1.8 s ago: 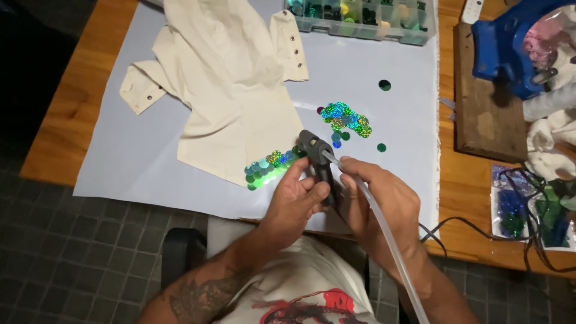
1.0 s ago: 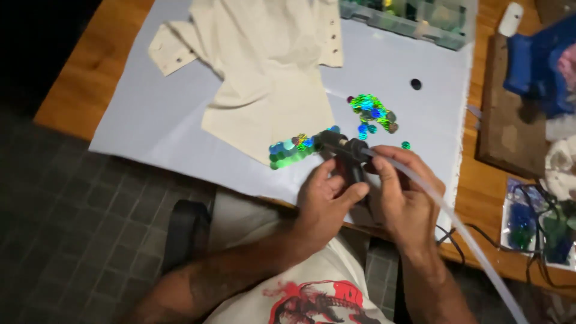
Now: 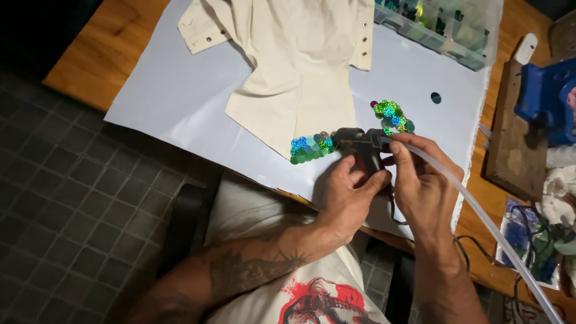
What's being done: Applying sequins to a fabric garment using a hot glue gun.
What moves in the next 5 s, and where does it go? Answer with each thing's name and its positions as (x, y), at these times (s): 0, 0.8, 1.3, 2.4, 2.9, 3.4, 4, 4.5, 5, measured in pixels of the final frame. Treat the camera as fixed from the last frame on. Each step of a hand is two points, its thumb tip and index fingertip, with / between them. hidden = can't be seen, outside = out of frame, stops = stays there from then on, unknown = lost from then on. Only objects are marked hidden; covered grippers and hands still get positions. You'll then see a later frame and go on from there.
black hot glue gun: (365, 148) (366, 147) (369, 146) (379, 143) (384, 139) (385, 138) (375, 142) (367, 142) (367, 147)
long translucent glue stick: (487, 219) (487, 215) (485, 211) (505, 217) (506, 216) (508, 214) (507, 220) (502, 220) (516, 224)
left hand: (400, 167)/(365, 152) (400, 164)/(363, 151) (401, 163)/(365, 148) (410, 163)/(381, 144) (410, 162)/(393, 144) (415, 160)/(389, 142) (400, 164)/(375, 146) (391, 168)/(375, 151) (403, 170)/(364, 151)
right hand: (396, 141)/(394, 134) (395, 139)/(393, 133) (395, 137)/(393, 132) (409, 135)/(407, 130) (414, 134)/(412, 129) (413, 133)/(410, 127) (403, 136)/(400, 129) (393, 138)/(392, 132) (399, 143)/(401, 134)

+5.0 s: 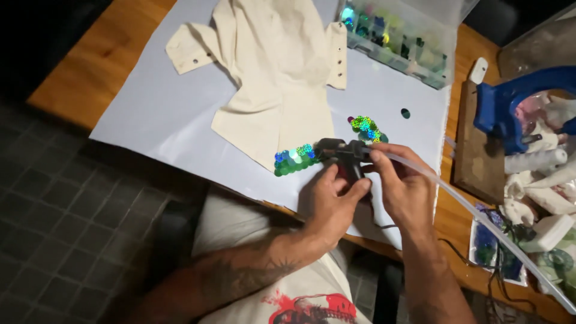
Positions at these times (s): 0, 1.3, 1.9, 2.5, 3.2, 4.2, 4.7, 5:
black hot glue gun: (348, 156) (434, 152) stops
long translucent glue stick: (481, 220) (462, 175) (458, 165) stops
blue holographic sequin: hidden (362, 149) (362, 149) (368, 133) (349, 93) (324, 141) (318, 140) (317, 140)
teal holographic sequin: hidden (364, 142) (364, 142) (368, 131) (349, 88) (334, 85) stops
left hand: (381, 175)/(346, 160) (444, 189)/(426, 172) (313, 114)/(314, 107) (357, 115)/(362, 108) (343, 87)/(343, 87) (332, 89)/(331, 88) stops
right hand: (377, 150)/(378, 142) (456, 196)/(464, 220) (364, 158)/(370, 139) (370, 134)/(373, 134) (356, 95)/(353, 96) (324, 142)/(325, 145) (319, 142)/(324, 144) (319, 141)/(324, 138)

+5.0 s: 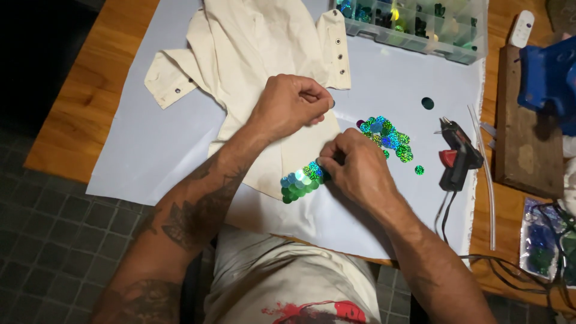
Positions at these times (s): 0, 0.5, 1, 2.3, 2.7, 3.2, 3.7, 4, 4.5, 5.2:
teal holographic sequin: (332, 103) (329, 102) (338, 109) (329, 157) stops
green holographic sequin: hidden hidden hidden hidden hidden hidden hidden hidden (385, 127) (353, 128)
left hand: (329, 106)/(330, 104) (327, 104)/(326, 103) (335, 109)/(338, 106) (317, 143)/(319, 137) (316, 150)/(318, 142) (317, 154)/(318, 144) (325, 160)/(313, 146) (321, 158)/(315, 147) (330, 151)/(315, 144) (347, 129)/(333, 121)
right hand: (321, 162)/(327, 158) (321, 160)/(330, 155) (360, 122)/(362, 119) (332, 155)/(335, 145) (333, 152)/(337, 145) (332, 156)/(335, 149) (427, 104)/(430, 96) (395, 119)/(393, 111) (389, 129)/(391, 122) (352, 134)/(354, 130)

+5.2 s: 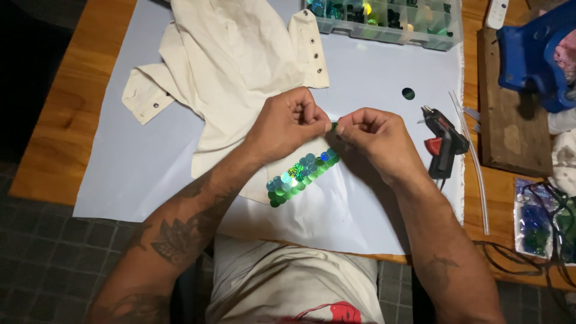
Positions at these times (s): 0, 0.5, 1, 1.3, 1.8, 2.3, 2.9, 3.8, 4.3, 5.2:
green holographic sequin: (334, 127) (326, 146) (323, 154) (318, 154) stops
left hand: (327, 128)/(312, 122) (321, 139)/(303, 129) (313, 144)/(304, 136) (307, 138)/(301, 131) (306, 146)/(303, 139) (310, 154)/(305, 139) (313, 155)/(308, 138) (317, 157)/(308, 137) (318, 148)/(304, 134) (328, 137)/(327, 131)
right hand: (334, 132)/(337, 128) (326, 140)/(329, 142) (330, 148)/(330, 151) (329, 152)/(328, 157) (324, 156)/(329, 158) (320, 155)/(324, 154) (390, 115)/(392, 108) (387, 145)/(387, 142) (376, 151)/(377, 144) (384, 143)/(384, 140)

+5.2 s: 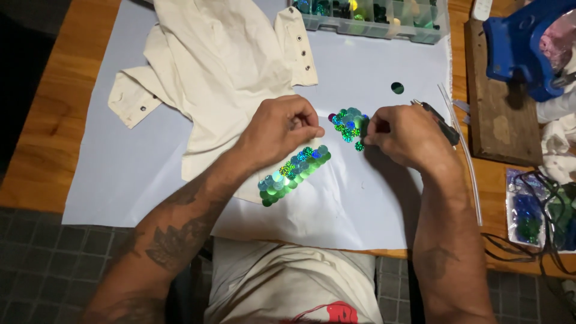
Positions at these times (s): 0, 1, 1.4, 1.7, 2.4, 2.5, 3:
green holographic sequin: (359, 146) (359, 146) (358, 148) (338, 134) (323, 127) (318, 130) (319, 142)
left hand: (315, 133)/(314, 127) (338, 116)/(338, 120) (329, 100)/(328, 108) (330, 136)/(334, 132) (317, 132)/(315, 134) (317, 136)/(313, 139) (298, 136)/(298, 133)
right hand: (373, 137)/(373, 135) (365, 142)/(367, 140) (359, 152)/(362, 146) (343, 137)/(344, 130) (325, 126)/(323, 126) (320, 128)/(319, 131) (326, 140)/(326, 141)

